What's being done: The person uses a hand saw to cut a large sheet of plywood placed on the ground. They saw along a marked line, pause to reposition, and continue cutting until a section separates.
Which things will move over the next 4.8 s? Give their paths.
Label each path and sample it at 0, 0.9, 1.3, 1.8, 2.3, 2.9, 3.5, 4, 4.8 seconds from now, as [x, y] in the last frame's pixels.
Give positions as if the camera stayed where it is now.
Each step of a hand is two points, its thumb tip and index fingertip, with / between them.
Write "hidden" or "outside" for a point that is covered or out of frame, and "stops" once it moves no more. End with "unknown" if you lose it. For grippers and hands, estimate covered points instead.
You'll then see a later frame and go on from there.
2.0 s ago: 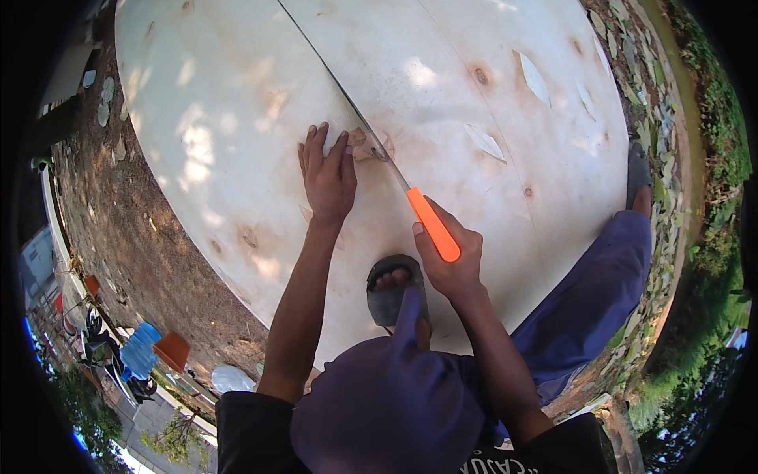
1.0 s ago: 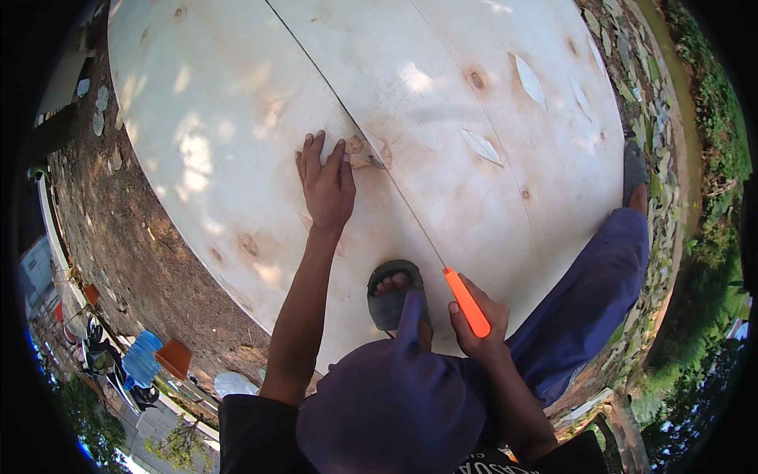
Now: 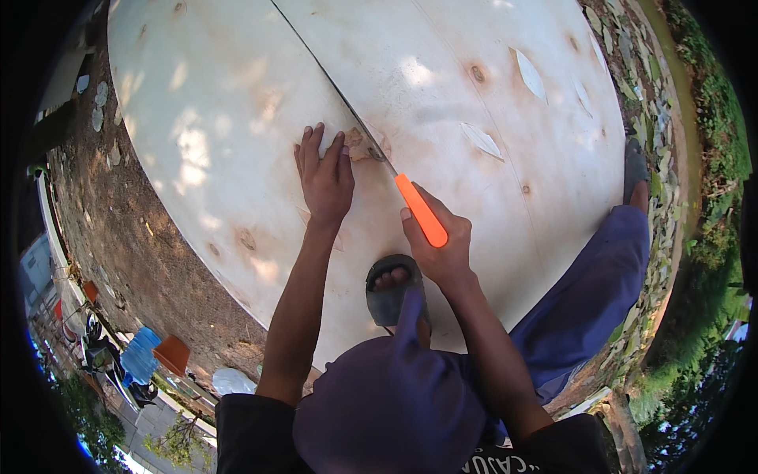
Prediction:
hand saw with orange handle: [398, 178] [406, 198] [404, 197] [428, 251] [427, 253] [405, 193] [437, 278] [418, 224] [431, 258]
right hand: [413, 235]/[418, 205] [418, 242]/[424, 215] [415, 246]/[422, 217] [432, 279]/[440, 250] [431, 277]/[438, 247] [415, 240]/[418, 214] [438, 299]/[446, 271] [423, 257]/[430, 229] [439, 284]/[446, 258]

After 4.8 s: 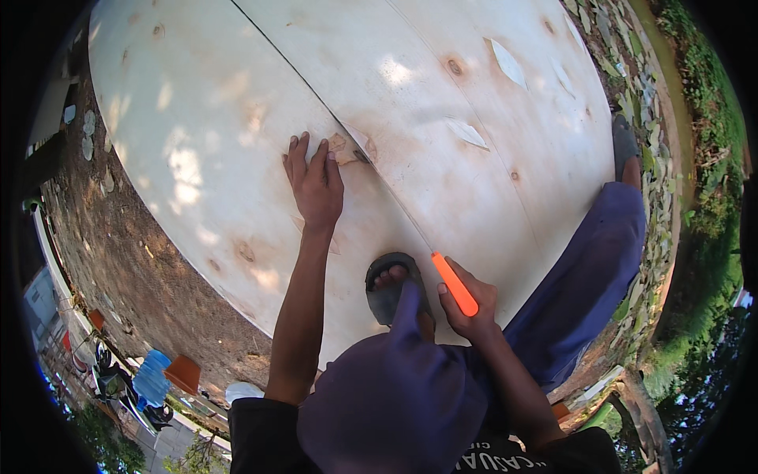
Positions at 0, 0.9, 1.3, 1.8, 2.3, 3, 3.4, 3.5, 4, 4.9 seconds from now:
hand saw with orange handle: [431, 250] [419, 183] [615, 357] [508, 132] [461, 127] stops
black baseball cap with grey brim: hidden [556, 367] [556, 367] [556, 367] [556, 367] [547, 366] [513, 437] [510, 441] [583, 376] hidden
left hand: [332, 154]/[328, 141] [322, 140]/[308, 124] [362, 113]/[338, 86] [327, 128]/[308, 109] [509, 16]/outside [626, 166]/[638, 161] [575, 134]/[579, 127] [561, 119]/[563, 113] [665, 180]/[670, 172] [570, 381]/[551, 385]
right hand: [440, 276]/[445, 249] [430, 314]/[469, 272] [588, 385]/[611, 377] [490, 208]/[507, 184] [613, 364]/[624, 360] [535, 374]/[540, 370] [503, 444]/[507, 443] [503, 445]/[507, 444] [576, 387]/[578, 384] [633, 308]/[635, 303]

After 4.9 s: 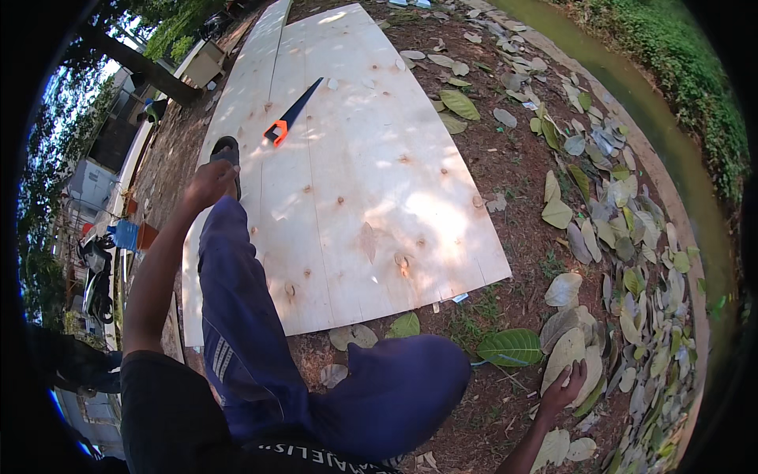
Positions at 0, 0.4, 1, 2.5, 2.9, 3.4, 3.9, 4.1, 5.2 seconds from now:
hand saw with orange handle: [290, 116] [290, 116] [290, 116] [253, 144] [247, 141] [246, 142] [259, 130] [256, 140] [264, 125]
left hand: [235, 171]/[228, 172] [200, 254]/[196, 259] [233, 196]/[231, 194] unknown
right hand: [568, 374]/[575, 367] [388, 243]/[387, 232] [290, 178]/[288, 165] [244, 160]/[255, 149] [238, 157]/[249, 147] [242, 154]/[249, 142] [250, 145]/[256, 134] [249, 152]/[255, 139] [256, 138]/[256, 137]

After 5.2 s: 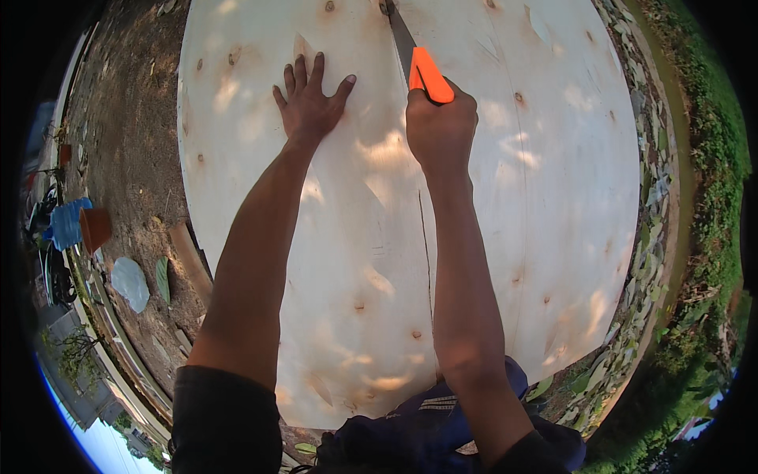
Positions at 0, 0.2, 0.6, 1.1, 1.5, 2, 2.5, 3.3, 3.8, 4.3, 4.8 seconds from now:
hand saw with orange handle: [413, 56] [411, 106] [404, 109] [408, 38] [408, 45] [413, 42] [412, 126] [406, 154] [410, 126] [414, 71] [414, 172]
right hand: [423, 112]/[422, 108] [420, 143]/[417, 107] [414, 150]/[412, 117] [414, 96]/[418, 95] [419, 101]/[427, 99] [421, 104]/[421, 112] [422, 157]/[420, 125] [411, 197]/[419, 155] [419, 173]/[420, 138] [416, 158]/[411, 136] [417, 209]/[420, 170]

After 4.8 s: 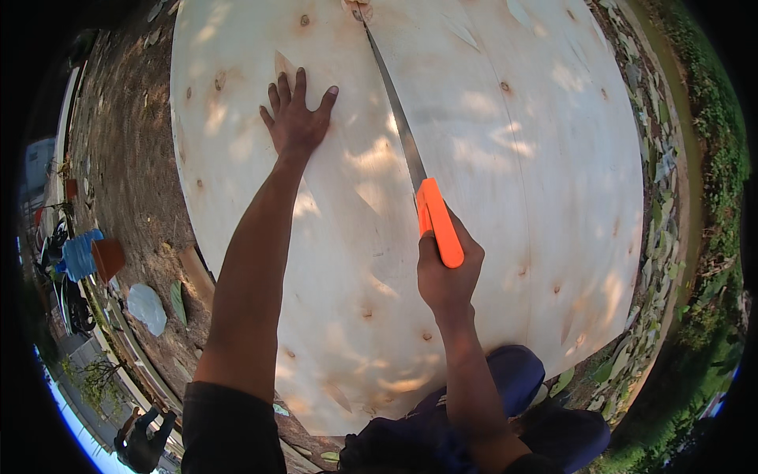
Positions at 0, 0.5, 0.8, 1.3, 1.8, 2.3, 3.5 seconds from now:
hand saw with orange handle: [418, 172] [409, 68] [407, 120] [408, 95] [416, 164] [442, 124] [544, 278]
right hand: [422, 210]/[422, 170] [420, 152]/[416, 119] [422, 168]/[420, 150] [423, 171]/[419, 134] [419, 206]/[422, 159] [457, 206]/[464, 162] [484, 391]/[476, 374]

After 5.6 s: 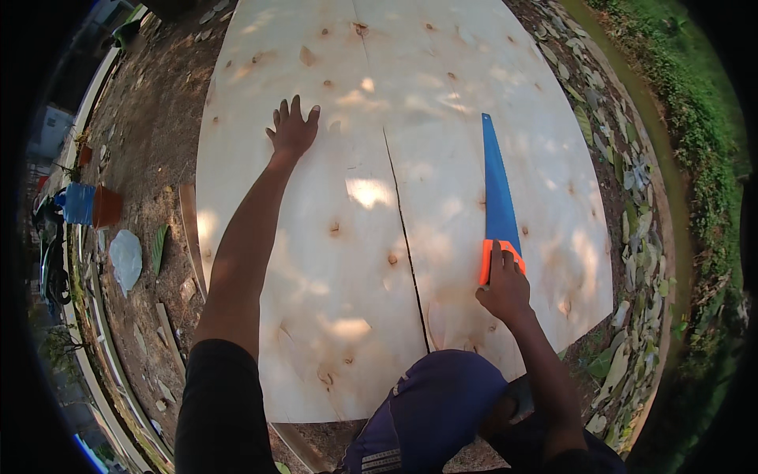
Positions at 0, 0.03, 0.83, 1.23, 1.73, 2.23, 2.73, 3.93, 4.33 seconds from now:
hand saw with orange handle: [501, 219] [499, 220] [420, 109] [411, 106] [407, 107] [403, 104] [401, 99] [368, 90] [400, 99]
left hand: [321, 116]/[300, 103] [322, 108]/[299, 99] [351, 112]/[321, 101] unknown
right hand: [490, 285]/[501, 242] [491, 285]/[502, 240] [432, 143]/[440, 124] [420, 139]/[429, 117] [421, 137]/[427, 116] [414, 129]/[420, 110] [411, 121]/[417, 107] [382, 115]/[384, 105] [408, 109]/[409, 105]

